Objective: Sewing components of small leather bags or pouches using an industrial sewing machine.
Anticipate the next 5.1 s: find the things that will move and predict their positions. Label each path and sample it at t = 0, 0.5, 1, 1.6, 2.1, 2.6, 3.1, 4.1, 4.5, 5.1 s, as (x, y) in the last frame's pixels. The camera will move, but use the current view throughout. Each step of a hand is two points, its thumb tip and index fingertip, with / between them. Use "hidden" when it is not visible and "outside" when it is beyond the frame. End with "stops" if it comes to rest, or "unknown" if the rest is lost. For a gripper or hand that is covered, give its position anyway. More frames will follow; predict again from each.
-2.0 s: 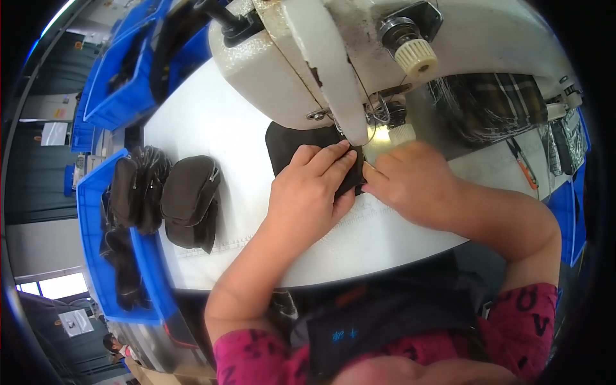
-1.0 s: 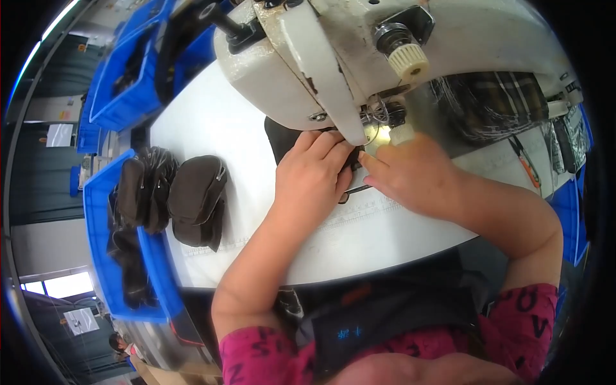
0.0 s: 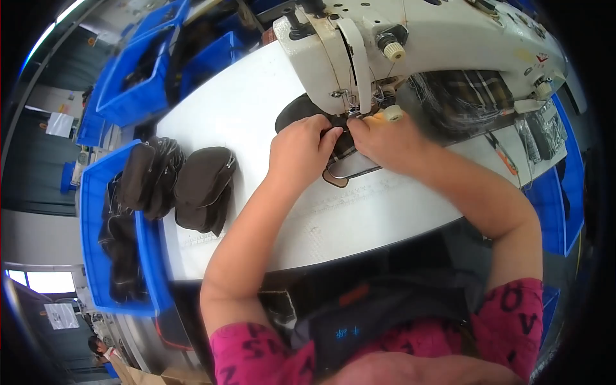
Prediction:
dark brown zippered pouch with plaid lining: (315, 125) (314, 125) (312, 127) (313, 129) (316, 135) (313, 143) (313, 141) (306, 139) (307, 138) (305, 148)
left hand: (337, 131)/(324, 134) (331, 138)/(338, 124) (334, 140)/(337, 127) (338, 139)/(343, 125) (336, 142)/(339, 133) (327, 152)/(331, 143) (331, 149)/(335, 140) (335, 143)/(339, 132) (328, 141)/(334, 131) (335, 142)/(336, 131)
right hand: (361, 135)/(361, 131) (357, 135)/(359, 130) (355, 137)/(354, 129) (362, 134)/(354, 126) (371, 149)/(361, 136) (370, 175)/(369, 167) (371, 175)/(370, 167) (373, 164)/(352, 143) (370, 162)/(350, 142) (376, 163)/(364, 154)

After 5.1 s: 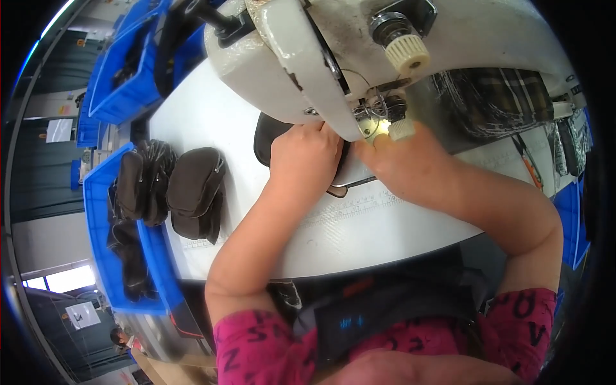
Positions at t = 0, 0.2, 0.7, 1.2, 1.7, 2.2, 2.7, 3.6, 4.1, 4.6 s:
dark brown zippered pouch with plaid lining: (300, 145) (302, 146) (314, 159) (313, 157) (313, 149) (310, 149) (310, 156) stops
left hand: (335, 136)/(336, 124) (337, 142)/(338, 126) (349, 142)/(345, 127) (343, 136)/(337, 128) (317, 157)/(326, 137) (329, 146)/(331, 135) (326, 172)/(353, 145) (333, 167)/(347, 136) (337, 169)/(356, 145) (335, 179)/(359, 140)
right hand: (384, 161)/(370, 150) (379, 156)/(366, 141) (388, 157)/(383, 152) (389, 152)/(378, 145) (367, 174)/(377, 156) (366, 172)/(358, 162) (382, 186)/(375, 170) (386, 192)/(378, 175) (386, 198)/(376, 175) (386, 192)/(379, 170)

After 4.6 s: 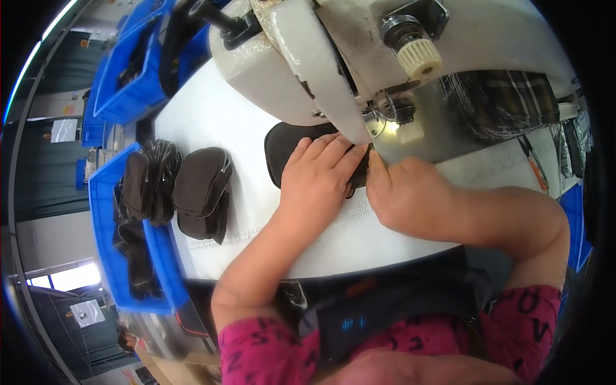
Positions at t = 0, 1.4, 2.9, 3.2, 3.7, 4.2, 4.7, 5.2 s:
dark brown zippered pouch with plaid lining: (316, 157) (314, 136) (319, 143) (313, 146) (315, 154) (315, 152) (309, 151) (307, 146)
left hand: (340, 180)/(365, 141) (332, 149)/(332, 126) (345, 140)/(349, 127) (338, 141)/(346, 134) (345, 155)/(351, 143) (346, 153)/(351, 141) (346, 144)/(349, 131) (342, 141)/(347, 130)
right hand: (392, 194)/(385, 171) (369, 135)/(370, 129) (377, 138)/(360, 128) (385, 167)/(380, 150) (386, 186)/(387, 179) (387, 182)/(382, 173) (384, 171)/(370, 149) (383, 172)/(363, 146)

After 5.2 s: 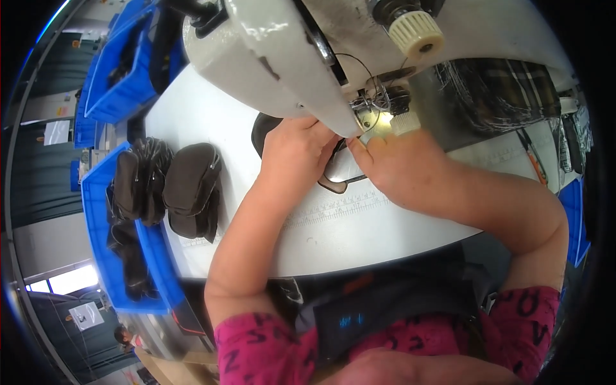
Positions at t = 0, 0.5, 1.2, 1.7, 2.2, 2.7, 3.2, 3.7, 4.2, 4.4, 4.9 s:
dark brown zippered pouch with plaid lining: (298, 140) (298, 133) (302, 136) (302, 142) (313, 158) (309, 157) (301, 153) (300, 152) (302, 147) stops
left hand: (335, 134)/(340, 122) (335, 129)/(339, 118) (341, 127)/(343, 117) (339, 126)/(338, 110) (339, 135)/(345, 119) (332, 133)/(340, 119) (332, 172)/(333, 133) (321, 151)/(336, 131) (330, 157)/(345, 132) (328, 159)/(345, 131) (338, 154)/(351, 128)
right hand: (377, 165)/(357, 139) (374, 165)/(353, 139) (377, 163)/(365, 145) (381, 155)/(355, 134) (382, 161)/(367, 150) (374, 168)/(370, 159) (368, 164)/(365, 157) (369, 167)/(361, 146) (379, 164)/(371, 151) (378, 163)/(366, 148) (380, 161)/(367, 142)

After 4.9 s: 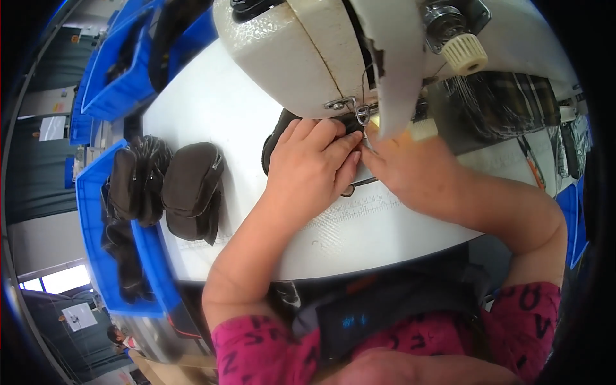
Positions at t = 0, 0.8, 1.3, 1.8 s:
dark brown zippered pouch with plaid lining: (310, 146) (317, 151) (328, 153) (323, 149)
left hand: (345, 156)/(358, 131) (350, 144)/(360, 123) (363, 198)/(362, 128) (319, 154)/(339, 125)
right hand: (385, 165)/(373, 146) (391, 161)/(375, 141) (396, 162)/(378, 140) (374, 172)/(364, 159)

